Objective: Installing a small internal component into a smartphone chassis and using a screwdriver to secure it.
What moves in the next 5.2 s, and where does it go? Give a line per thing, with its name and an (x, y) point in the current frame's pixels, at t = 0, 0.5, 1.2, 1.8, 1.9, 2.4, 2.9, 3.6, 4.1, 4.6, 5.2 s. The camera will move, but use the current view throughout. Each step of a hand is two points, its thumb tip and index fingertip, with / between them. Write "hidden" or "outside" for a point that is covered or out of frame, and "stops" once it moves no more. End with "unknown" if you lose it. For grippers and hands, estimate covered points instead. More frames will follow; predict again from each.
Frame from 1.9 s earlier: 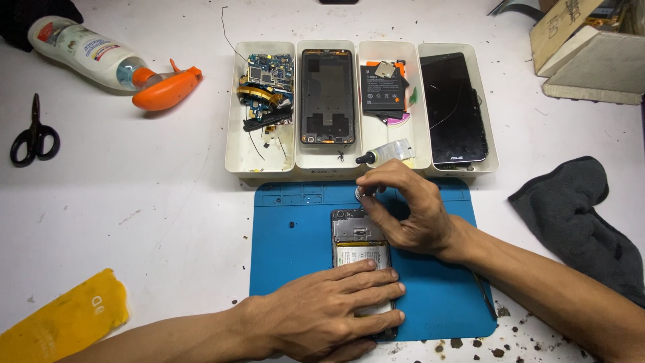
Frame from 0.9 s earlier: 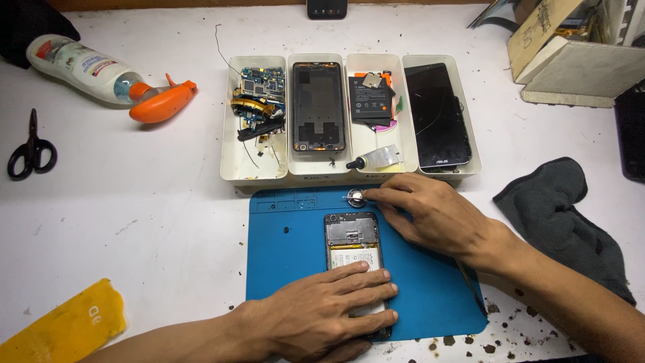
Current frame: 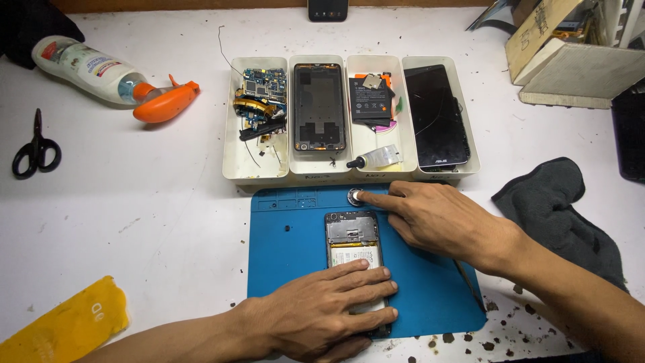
small thin screwdriver: (360, 198) (359, 197) (380, 209) (351, 204) (351, 203) stops
left hand: (369, 346)/(398, 316) (368, 348)/(399, 315) (368, 348)/(398, 315) (368, 343)/(387, 279) stops
right hand: (390, 214)/(355, 189) (393, 209)/(354, 191) (381, 217)/(375, 213) (349, 198)/(352, 193) (348, 199)/(351, 196) (347, 202)/(351, 198) (347, 205)/(348, 200) (347, 206)/(349, 203) (348, 208)/(348, 205) (346, 211)/(341, 197) (348, 213)/(351, 188)

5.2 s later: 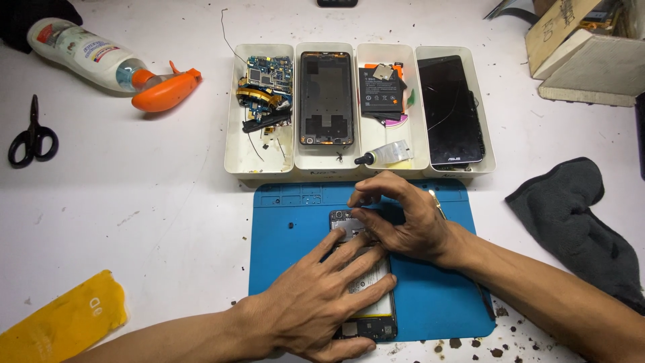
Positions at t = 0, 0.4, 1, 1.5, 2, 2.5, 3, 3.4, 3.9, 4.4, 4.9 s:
small thin screwdriver: (355, 206) (356, 206) (357, 205) (359, 206) (361, 203) (350, 203) (337, 204) (338, 200) (329, 202) (344, 196) (362, 188)
right hand: (355, 212)/(360, 187) (355, 213)/(357, 196) (357, 212)/(361, 193) (357, 215)/(361, 200) (365, 206)/(363, 193) (363, 202)/(367, 191) (351, 206)/(356, 200) (351, 206)/(357, 200) (355, 215)/(330, 198) (356, 215)/(321, 193) (370, 210)/(342, 199)

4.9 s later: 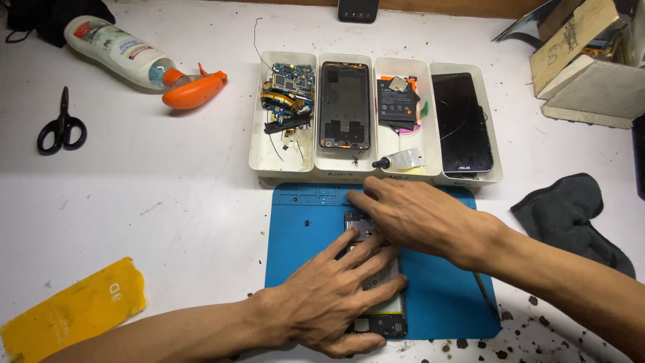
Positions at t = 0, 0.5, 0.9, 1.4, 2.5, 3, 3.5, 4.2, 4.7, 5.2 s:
small thin screwdriver: (379, 190) (398, 183) (378, 197) stops
left hand: (385, 344)/(405, 281) (387, 349)/(409, 281) (400, 359)/(404, 291) (389, 324)/(402, 314) (337, 276)/(333, 254) (323, 246)/(331, 236) (299, 231)/(304, 215) (314, 242)/(314, 218) (337, 276)/(350, 248) (337, 277)/(350, 248)
right hand: (384, 213)/(357, 201) (416, 190)/(412, 180) (402, 216)/(379, 191) (404, 217)/(378, 187) (397, 216)/(377, 192) (396, 217)/(376, 191) stops

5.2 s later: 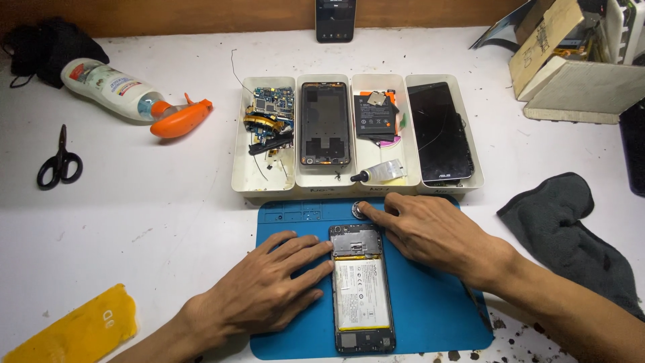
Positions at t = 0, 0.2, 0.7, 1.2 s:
small thin screwdriver: (361, 209) (361, 210) (364, 209) (386, 201)
left hand: (321, 296)/(333, 265) (321, 297)/(335, 266) (337, 276)/(332, 226) (346, 265)/(339, 221)
right hand: (384, 229)/(359, 201) (384, 231)/(358, 202) (390, 230)/(359, 201) (381, 219)/(383, 216)

